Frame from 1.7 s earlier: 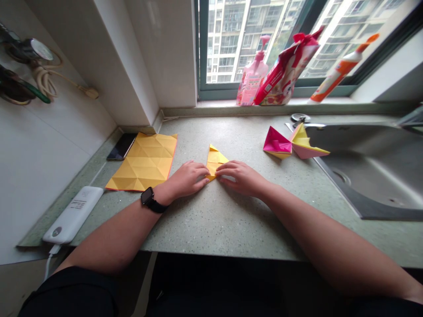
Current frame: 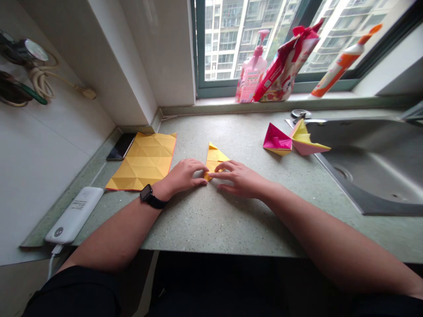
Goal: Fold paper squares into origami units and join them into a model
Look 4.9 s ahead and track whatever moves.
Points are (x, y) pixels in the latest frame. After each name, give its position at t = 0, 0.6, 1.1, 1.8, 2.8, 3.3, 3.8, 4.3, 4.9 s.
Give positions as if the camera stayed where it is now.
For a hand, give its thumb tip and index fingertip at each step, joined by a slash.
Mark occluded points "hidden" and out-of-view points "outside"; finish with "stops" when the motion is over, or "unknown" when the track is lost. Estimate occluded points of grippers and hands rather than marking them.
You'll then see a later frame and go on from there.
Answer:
left hand: (207, 183)/(209, 175) (204, 183)/(209, 175) (204, 187)/(210, 176) (204, 191)/(208, 189) (207, 196)/(209, 191) (207, 194)/(209, 191) (214, 192)/(215, 185) (207, 192)/(206, 195) (206, 192)/(205, 196)
right hand: (218, 187)/(208, 179) (219, 184)/(210, 183) (219, 184)/(211, 183) (218, 183)/(210, 182) (218, 188)/(209, 186) (221, 176)/(217, 179) (221, 180)/(215, 180) (221, 181)/(214, 180) (225, 174)/(221, 177)

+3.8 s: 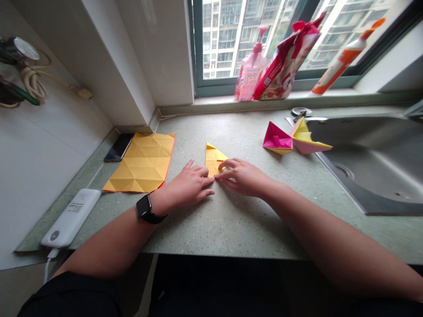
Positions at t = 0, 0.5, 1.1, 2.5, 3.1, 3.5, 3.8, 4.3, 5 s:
left hand: (213, 193)/(214, 185) (206, 193)/(205, 196) (205, 193)/(204, 196) (199, 176)/(197, 171) (203, 174)/(199, 170) (196, 168)/(201, 162) (198, 168)/(202, 165) (206, 173)/(207, 158) (209, 165)/(210, 154)
right hand: (220, 180)/(214, 180) (220, 182)/(213, 181) (224, 175)/(220, 177) (221, 183)/(217, 171) (220, 178)/(216, 164) (223, 166)/(221, 148) (219, 165)/(225, 143) (211, 175)/(217, 167) (218, 166)/(220, 163)

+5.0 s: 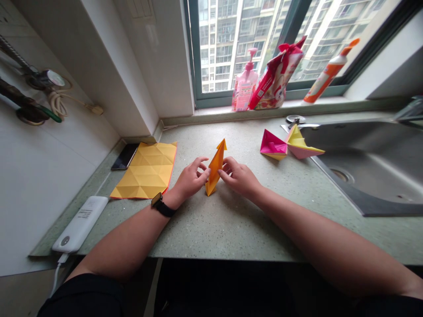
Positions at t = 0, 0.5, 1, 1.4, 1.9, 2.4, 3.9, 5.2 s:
folded yellow origami paper: (215, 167) (212, 170) (215, 173) (216, 176) (212, 180) stops
left hand: (210, 171)/(210, 161) (201, 171)/(204, 160) (197, 176)/(211, 165) (200, 180)/(213, 178) (213, 187)/(214, 173) (214, 188)/(214, 169) (217, 189)/(214, 168) (209, 196)/(211, 189)
right hand: (218, 172)/(220, 169) (225, 171)/(223, 167) (230, 169)/(221, 166) (228, 172)/(221, 175) (215, 183)/(217, 178) (214, 190)/(212, 171) stops

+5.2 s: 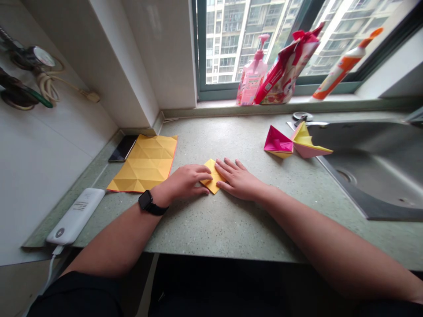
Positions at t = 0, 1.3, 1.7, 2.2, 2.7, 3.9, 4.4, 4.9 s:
left hand: (209, 192)/(211, 185) (203, 180)/(205, 182) (202, 179)/(205, 178) (203, 176)/(206, 167) (204, 174)/(208, 172) (209, 179)/(215, 179) (209, 177)/(213, 176) (210, 179)/(215, 180)
right hand: (215, 184)/(211, 166) (220, 178)/(213, 180) (221, 178)/(217, 181) (225, 175)/(217, 166) (221, 174)/(216, 171) (217, 171)/(214, 172) (217, 172)/(213, 171) (216, 173)/(214, 162)

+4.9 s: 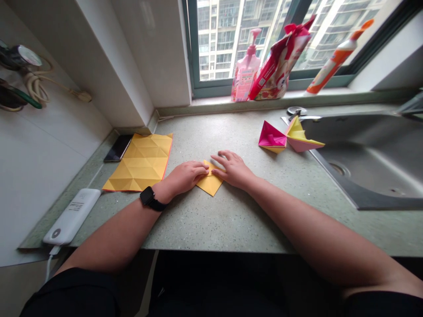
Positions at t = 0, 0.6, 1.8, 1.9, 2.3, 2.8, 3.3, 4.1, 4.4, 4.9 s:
left hand: (206, 176)/(210, 176) (203, 176)/(211, 176) (197, 177)/(199, 158) (195, 177)/(198, 160) (184, 170)/(193, 154) (202, 169)/(209, 156) (206, 174)/(211, 161) (206, 174)/(212, 161) (207, 175)/(209, 159) (205, 173)/(207, 158)
right hand: (212, 170)/(210, 159) (221, 167)/(217, 162) (211, 179)/(207, 181) (210, 179)/(207, 180) (210, 179)/(207, 181) (211, 180)/(207, 180) (214, 179)/(208, 181) (226, 173)/(222, 174) (219, 172)/(216, 173) (219, 172)/(216, 174)

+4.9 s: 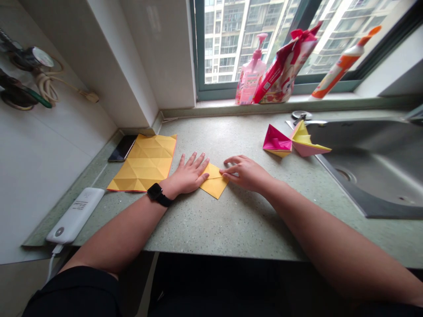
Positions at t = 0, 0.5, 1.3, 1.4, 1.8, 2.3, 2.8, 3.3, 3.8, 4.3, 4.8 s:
folded yellow origami paper: (213, 180) (214, 179) (214, 180) (214, 179) (212, 180) (213, 180) (213, 172) (213, 168) (219, 168) (220, 158) (214, 165)
left hand: (208, 175)/(211, 160) (210, 177)/(210, 161) (209, 176)/(209, 161) (206, 175)/(208, 161) (194, 176)/(200, 166) (201, 177)/(202, 173) (202, 168)/(204, 165) (207, 168)/(208, 154) (207, 169)/(206, 172) (205, 163)/(199, 166) (203, 167)/(203, 167)
right hand: (222, 175)/(220, 176) (223, 175)/(220, 176) (219, 175)/(219, 162) (220, 175)/(219, 162) (219, 176)/(218, 163) (218, 175)/(216, 169) (220, 170)/(221, 172) (219, 170)/(219, 151) (223, 167)/(223, 169) (220, 169)/(218, 150) (225, 164)/(217, 164)

